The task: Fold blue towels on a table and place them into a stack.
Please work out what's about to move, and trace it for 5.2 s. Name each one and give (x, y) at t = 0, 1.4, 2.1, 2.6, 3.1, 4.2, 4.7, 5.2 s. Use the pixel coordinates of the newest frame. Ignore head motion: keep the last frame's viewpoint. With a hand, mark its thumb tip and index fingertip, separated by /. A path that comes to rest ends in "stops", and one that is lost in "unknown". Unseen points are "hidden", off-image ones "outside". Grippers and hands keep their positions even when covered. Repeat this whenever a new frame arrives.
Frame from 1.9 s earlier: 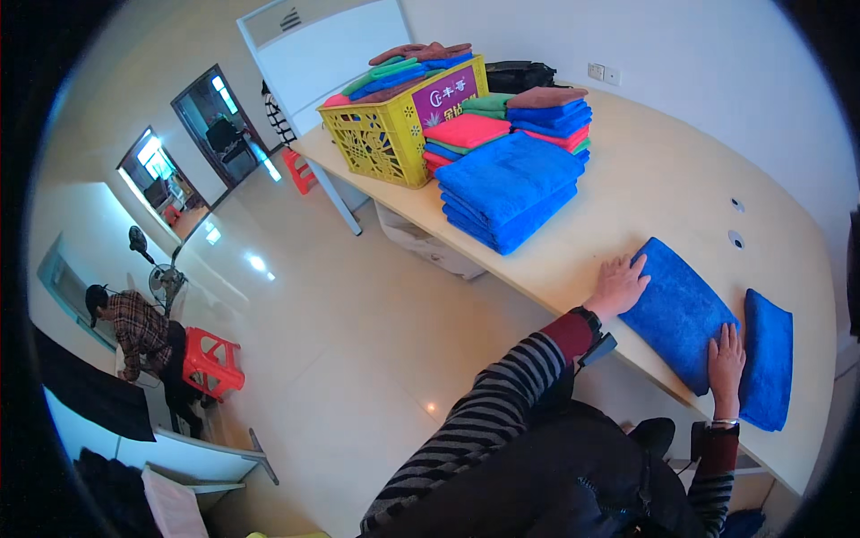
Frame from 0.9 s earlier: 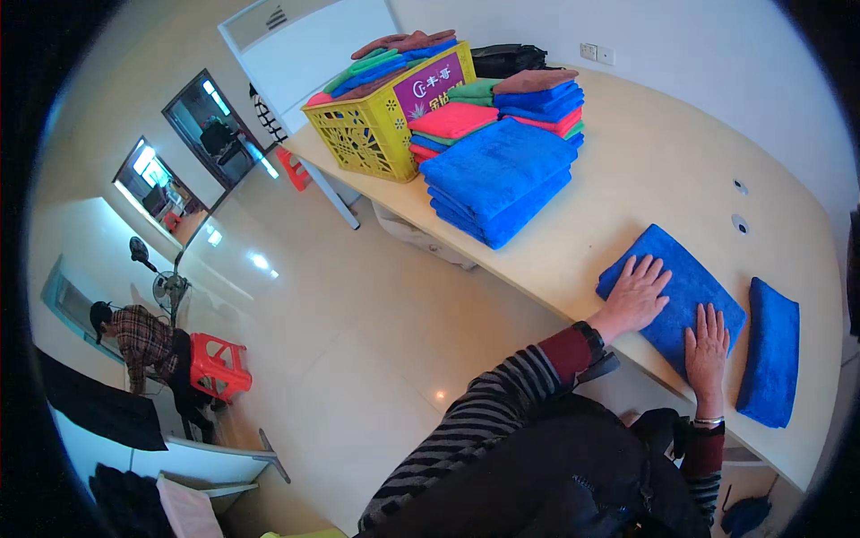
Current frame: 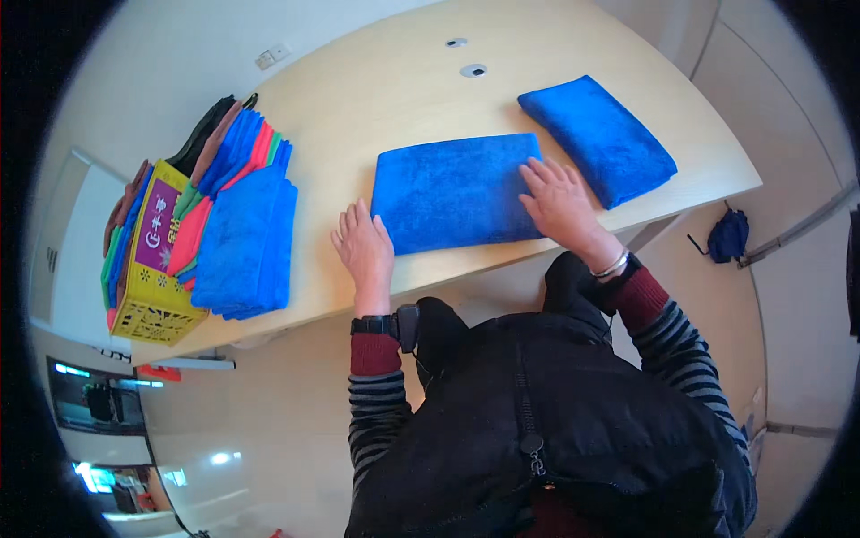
folded blue towel: (599, 137) (586, 110) (470, 172) (460, 158) (449, 185) (449, 188) (457, 188) (454, 176)
left hand: (382, 215)/(364, 200) (442, 193)/(434, 172) (342, 191)/(375, 183) (388, 153)/(386, 137) (373, 197)/(370, 185) (377, 175)/(352, 158) (385, 177)/(366, 165) (392, 157)/(370, 146)
right hand: (523, 199)/(525, 168) (614, 86)/(608, 79) (490, 214)/(473, 196) (503, 186)/(482, 161) (482, 218)/(462, 188) (512, 122)/(508, 108) (530, 129)/(527, 126) (474, 160)/(469, 130)

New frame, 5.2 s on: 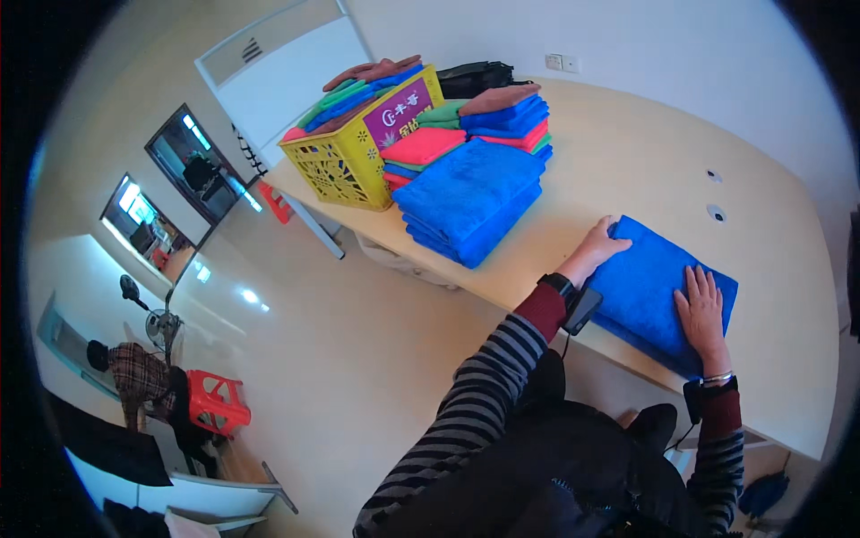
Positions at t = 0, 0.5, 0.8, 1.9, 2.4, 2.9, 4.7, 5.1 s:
left hand: (631, 241)/(618, 217) (631, 245)/(620, 219) (638, 243)/(641, 233) (664, 288)/(664, 260) (650, 275)/(641, 245) (641, 269)/(629, 241) (622, 295)/(614, 256) (620, 294)/(614, 256)
right hand: (681, 294)/(693, 268) (680, 296)/(691, 273) (679, 297)/(691, 274) (685, 300)/(694, 275) (703, 304)/(715, 282) (709, 309)/(720, 287) (687, 344)/(693, 311) (683, 346)/(687, 313)

